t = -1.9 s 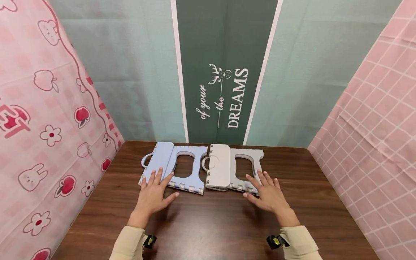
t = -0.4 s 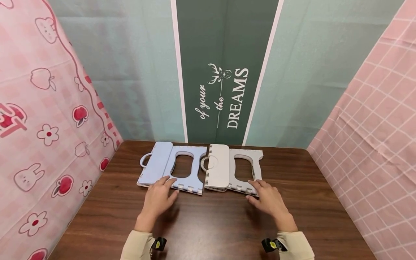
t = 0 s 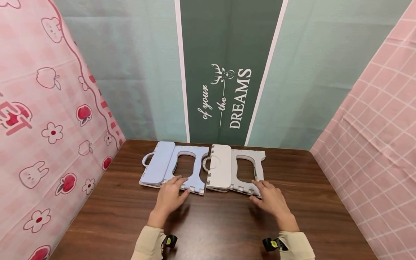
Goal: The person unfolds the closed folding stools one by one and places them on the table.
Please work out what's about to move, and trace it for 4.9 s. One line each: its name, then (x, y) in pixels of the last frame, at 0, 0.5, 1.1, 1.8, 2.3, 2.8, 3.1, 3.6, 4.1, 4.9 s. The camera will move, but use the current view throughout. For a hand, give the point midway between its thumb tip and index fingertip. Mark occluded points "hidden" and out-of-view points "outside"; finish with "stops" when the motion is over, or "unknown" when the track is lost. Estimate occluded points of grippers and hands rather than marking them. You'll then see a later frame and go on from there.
left hand: (190, 186) (199, 185) (208, 181) (215, 181) (217, 181) (218, 183) (218, 183) (219, 184) (219, 184) (221, 180)
right hand: (257, 191) (260, 190) (262, 189) (265, 190) (269, 191) (268, 195) stops

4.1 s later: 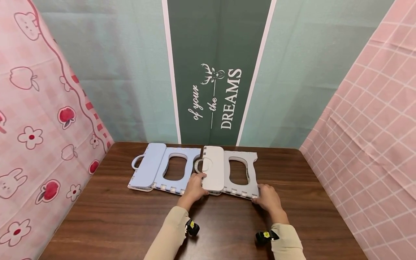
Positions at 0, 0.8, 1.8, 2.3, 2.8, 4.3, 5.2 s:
light gray folding stool: (228, 171) (229, 170) (230, 167) (230, 167) (231, 166) (236, 165) (240, 163)
left hand: (211, 186) (212, 182) (214, 177) (217, 175) (219, 174) (235, 169) (249, 168)
right hand: (261, 196) (260, 197) (257, 197) (255, 198) (255, 199) (253, 201) (250, 203)

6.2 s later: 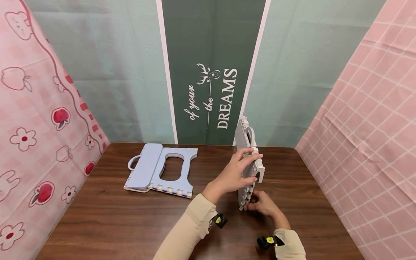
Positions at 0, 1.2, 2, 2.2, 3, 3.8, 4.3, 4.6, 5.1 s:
left hand: (264, 168) (268, 168) (267, 168) (267, 168) (256, 172) (251, 184) (252, 187) stops
right hand: (251, 206) (251, 201) (253, 196) stops

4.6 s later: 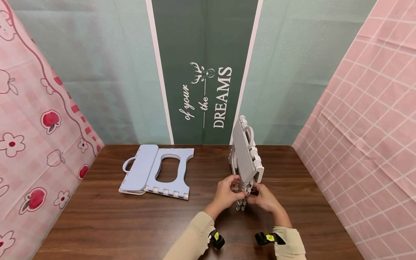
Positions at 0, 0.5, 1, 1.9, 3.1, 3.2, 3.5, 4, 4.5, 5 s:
light gray folding stool: (246, 162) (247, 161) (248, 161) (250, 162) (255, 163) (256, 162) (257, 162) stops
right hand: (250, 197) (251, 196) (256, 196) (264, 195) (276, 195) (277, 194) (281, 193) stops

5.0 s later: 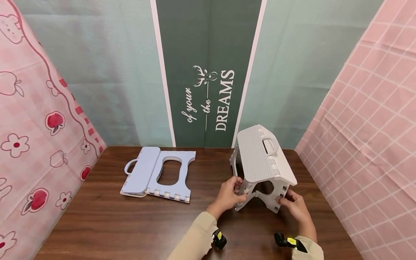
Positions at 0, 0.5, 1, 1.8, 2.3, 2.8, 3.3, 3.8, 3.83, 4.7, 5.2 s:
left hand: (249, 193) (250, 187) (249, 180) (262, 178) (269, 179) (269, 178) (269, 177) (269, 178) (269, 178) (264, 179) (249, 181)
right hand: (285, 198) (292, 194) (300, 191) (296, 179) (284, 172) (282, 173) (283, 174) (281, 176) (281, 176) (279, 176) (262, 179)

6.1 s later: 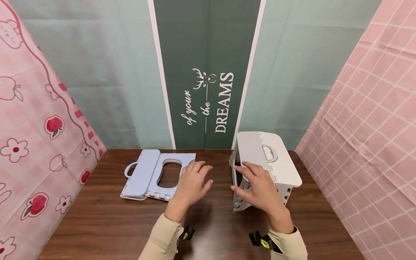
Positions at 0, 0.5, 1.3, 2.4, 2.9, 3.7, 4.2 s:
left hand: (215, 175) (207, 179) (188, 185) (167, 186) (152, 189) (131, 190) (125, 194)
right hand: (239, 180) (224, 184) (213, 192) (196, 196) (189, 192) (186, 197) (187, 201)

